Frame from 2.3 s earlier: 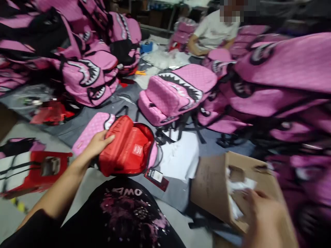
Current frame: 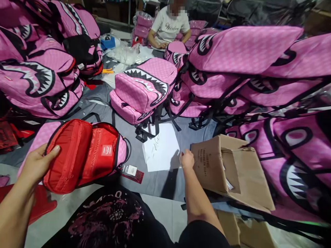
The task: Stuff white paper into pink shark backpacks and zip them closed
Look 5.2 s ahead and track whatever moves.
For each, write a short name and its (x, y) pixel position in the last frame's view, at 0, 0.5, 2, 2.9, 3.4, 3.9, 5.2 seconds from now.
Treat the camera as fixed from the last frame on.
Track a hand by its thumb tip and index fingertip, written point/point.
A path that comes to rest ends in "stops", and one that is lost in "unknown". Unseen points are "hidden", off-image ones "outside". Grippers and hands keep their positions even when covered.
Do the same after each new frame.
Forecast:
pink shark backpack with red lining: (75, 155) (86, 154) (88, 162) (75, 160) (73, 159) (71, 157) (73, 156)
white paper sheet: (161, 147) (157, 147) (156, 138) (135, 163) (142, 150) (141, 152) (132, 151)
left hand: (65, 149)/(61, 147) (87, 149)/(80, 147) (89, 153)/(91, 154) (77, 153)/(82, 153) (73, 155)/(75, 159) (75, 156)/(72, 160) (84, 153)/(86, 156)
right hand: (181, 152)/(183, 149) (177, 145)/(177, 146) (138, 146)/(137, 139) (114, 177)/(120, 177) (122, 164)/(121, 150) (117, 161)/(119, 145) (112, 169)/(107, 158)

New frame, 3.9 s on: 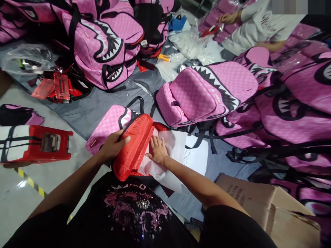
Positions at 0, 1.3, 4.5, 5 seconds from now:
white paper sheet: (167, 155) (157, 148) hidden (157, 149)
left hand: (131, 140)/(124, 142) (140, 141)/(136, 144) unknown
right hand: (144, 153)/(150, 139) (137, 158)/(135, 145) (170, 165)/(169, 167) (170, 164)/(170, 165)

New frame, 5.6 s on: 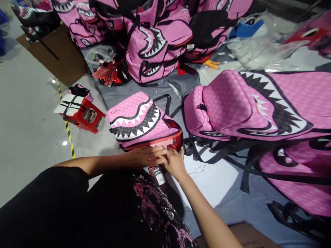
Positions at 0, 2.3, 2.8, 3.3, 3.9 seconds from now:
pink shark backpack with red lining: (144, 125) (144, 134) (145, 135) (132, 130) (121, 127)
left hand: (153, 166)/(164, 166) (117, 133)/(117, 129) (118, 133)/(119, 130) unknown
right hand: (161, 155)/(161, 148) (138, 162)/(139, 164) (137, 166)/(137, 164) (181, 168)/(175, 165) (175, 99)/(185, 114)

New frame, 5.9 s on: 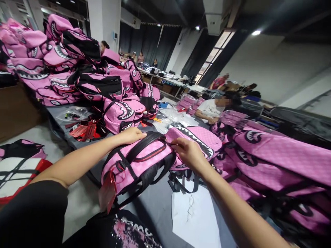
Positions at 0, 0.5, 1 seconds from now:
pink shark backpack with red lining: (139, 163) (144, 168) (143, 171)
left hand: (149, 135)/(136, 139) (157, 140)/(157, 141) (181, 172)/(168, 167)
right hand: (173, 147)/(171, 147) (164, 164)/(164, 169) (175, 178)/(177, 181)

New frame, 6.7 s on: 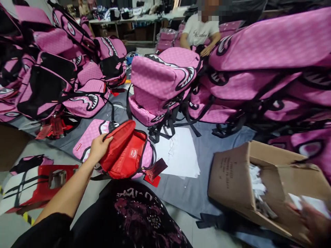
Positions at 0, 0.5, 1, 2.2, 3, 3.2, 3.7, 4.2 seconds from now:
pink shark backpack with red lining: (114, 147) (111, 143) (104, 142) (116, 146) (118, 144) (115, 144) (97, 143) (87, 137)
white paper sheet: (176, 152) (176, 152) (176, 152) (175, 151) (190, 147) (188, 146) (145, 147) hidden
left hand: (114, 137)/(113, 137) (100, 139)/(100, 141) (92, 140)/(94, 141) (109, 145)/(105, 144) (112, 132)/(111, 135) (109, 131)/(109, 136) (102, 131)/(105, 134) (95, 128)/(99, 131)

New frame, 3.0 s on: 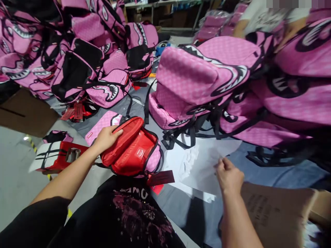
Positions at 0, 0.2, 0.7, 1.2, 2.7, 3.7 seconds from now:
pink shark backpack with red lining: (125, 143) (122, 143) (104, 137) (97, 130) (106, 127) (109, 131)
white paper sheet: (207, 164) (206, 163) (153, 151) hidden (149, 153) (143, 150)
left hand: (120, 130)/(119, 132) (118, 129)/(117, 133) (111, 127)/(114, 130) (105, 123)/(109, 126) (110, 124)/(108, 130) (108, 123)/(112, 122)
right hand: (219, 160)/(217, 159) (212, 158)/(212, 154) (134, 151)/(136, 146) unknown

